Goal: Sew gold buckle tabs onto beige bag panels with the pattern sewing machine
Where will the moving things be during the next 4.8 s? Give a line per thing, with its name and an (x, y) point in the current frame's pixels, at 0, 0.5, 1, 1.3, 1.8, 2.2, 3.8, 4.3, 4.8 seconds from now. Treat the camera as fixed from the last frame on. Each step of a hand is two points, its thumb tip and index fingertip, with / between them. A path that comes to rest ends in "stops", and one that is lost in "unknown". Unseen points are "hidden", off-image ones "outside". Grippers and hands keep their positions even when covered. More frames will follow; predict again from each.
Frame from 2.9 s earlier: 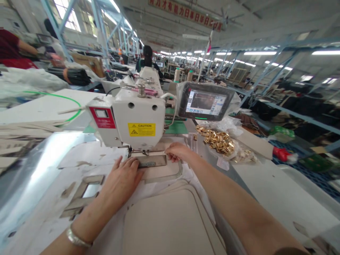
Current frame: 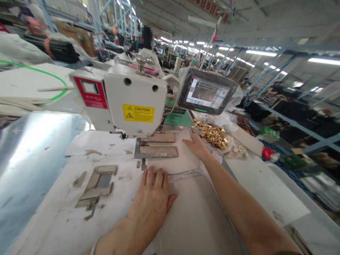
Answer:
beige bag panel: (174, 154) (169, 154) (169, 154) (172, 153) (174, 152) (173, 153) (180, 143) stops
gold buckle: hidden hidden hidden hidden hidden hidden hidden (175, 144) (165, 150)
left hand: (170, 191)/(166, 174) (166, 191)/(158, 169) (167, 191)/(163, 169) (168, 188)/(164, 169) (168, 184)/(162, 175) (166, 182)/(163, 174) unknown

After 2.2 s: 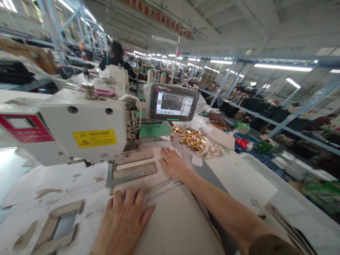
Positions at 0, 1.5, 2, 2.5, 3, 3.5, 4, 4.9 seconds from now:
beige strap tab: hidden hidden hidden (138, 169) (138, 171) (139, 172) (141, 169) (144, 164)
gold buckle: hidden hidden (151, 158) (141, 168) (141, 172) (142, 172) (146, 175) (158, 160)
right hand: (162, 161)/(162, 151) (183, 133)/(181, 135) (150, 162)/(150, 160) (147, 174)/(137, 168) (145, 172)/(138, 170) (145, 174)/(141, 174) (140, 186)/(134, 180) (152, 162)/(156, 165)

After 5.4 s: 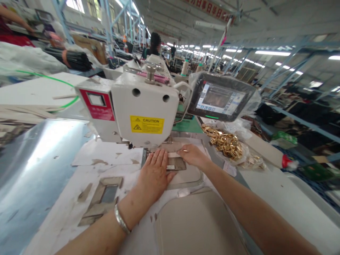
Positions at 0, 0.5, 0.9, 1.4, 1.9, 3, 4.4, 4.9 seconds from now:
left hand: (173, 172)/(167, 153) (171, 171)/(160, 154) (175, 170)/(174, 156) (178, 170)/(178, 157) (178, 170)/(178, 157) (178, 170)/(177, 157) (163, 171)/(158, 159) (163, 169)/(156, 165)
right hand: (179, 152)/(181, 157) (178, 153)/(180, 157) (183, 153)/(186, 157) (183, 156)/(187, 159) (182, 154)/(185, 159) (183, 154)/(187, 152) (183, 155)/(186, 157) (185, 156)/(185, 158)

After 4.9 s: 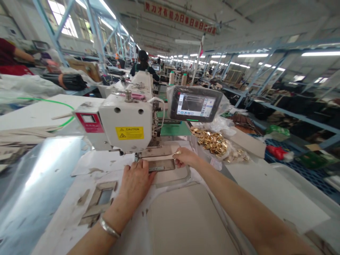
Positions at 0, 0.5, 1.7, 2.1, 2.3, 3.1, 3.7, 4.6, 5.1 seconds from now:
beige bag panel: (165, 166) (160, 167) (146, 166) (159, 165) (164, 163) (164, 166) (320, 204) hidden hidden
beige bag panel: (183, 220) (183, 220) (183, 220) (183, 220) (183, 220) (202, 241) (205, 244) (185, 156) (164, 165)
beige strap tab: (158, 158) (153, 158) (140, 156) (153, 156) (154, 156) (158, 156) hidden hidden hidden
gold buckle: (177, 153) (172, 152) (156, 155) (170, 154) (172, 154) (179, 152) (328, 216) hidden hidden
left hand: (153, 170)/(146, 167) (146, 172)/(139, 169) (129, 169)/(123, 165) (137, 178)/(137, 173) (142, 180)/(143, 179) (174, 211)/(172, 197) (181, 213)/(184, 217) (175, 228)/(178, 231) (165, 207)/(161, 188)
right hand: (174, 157)/(174, 159) (169, 159)/(169, 160) (155, 156)/(156, 158) (168, 155)/(168, 157) unknown

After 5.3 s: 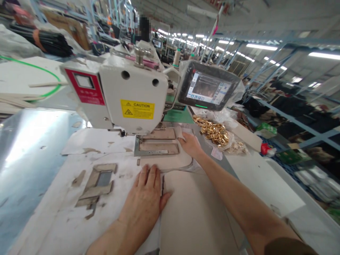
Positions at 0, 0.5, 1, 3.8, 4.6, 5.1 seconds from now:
gold buckle: hidden hidden hidden (181, 147) (184, 148) (179, 155)
left hand: (167, 191)/(158, 171) (168, 188)/(165, 168) (168, 185)/(167, 167) (100, 147)/(102, 145) (173, 154)/(174, 156) (168, 159)/(173, 145)
right hand: (179, 139)/(180, 140) (186, 179)/(182, 161) (184, 177)/(181, 160) (182, 150)/(186, 150) (186, 152)/(188, 153) (181, 159)/(179, 147)

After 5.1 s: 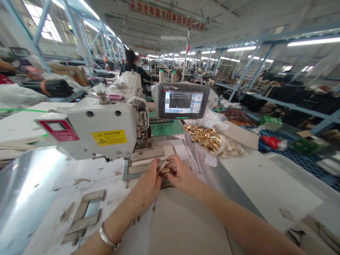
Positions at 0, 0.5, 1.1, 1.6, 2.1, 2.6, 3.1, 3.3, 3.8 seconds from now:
beige strap tab: (161, 167) (162, 168) (154, 160) (151, 160) (150, 160) (146, 158) (149, 160) stops
gold buckle: (166, 170) (170, 164) (167, 158) (166, 156) (163, 156) (164, 150) (166, 154) stops
left hand: (156, 176)/(160, 161) (152, 169)/(159, 157) (160, 174)/(152, 159) (159, 174)/(148, 160) (157, 176)/(145, 162) (159, 176)/(150, 160) (156, 176)/(146, 165) (154, 174)/(143, 163) (154, 173)/(145, 165)
right hand: (169, 174)/(165, 162) (172, 165)/(168, 168) (157, 156)/(167, 156) (157, 157)/(165, 156) (154, 157)/(162, 158) (158, 149)/(164, 150) (158, 154)/(164, 154) (159, 155)/(164, 155) (162, 158)/(167, 158)

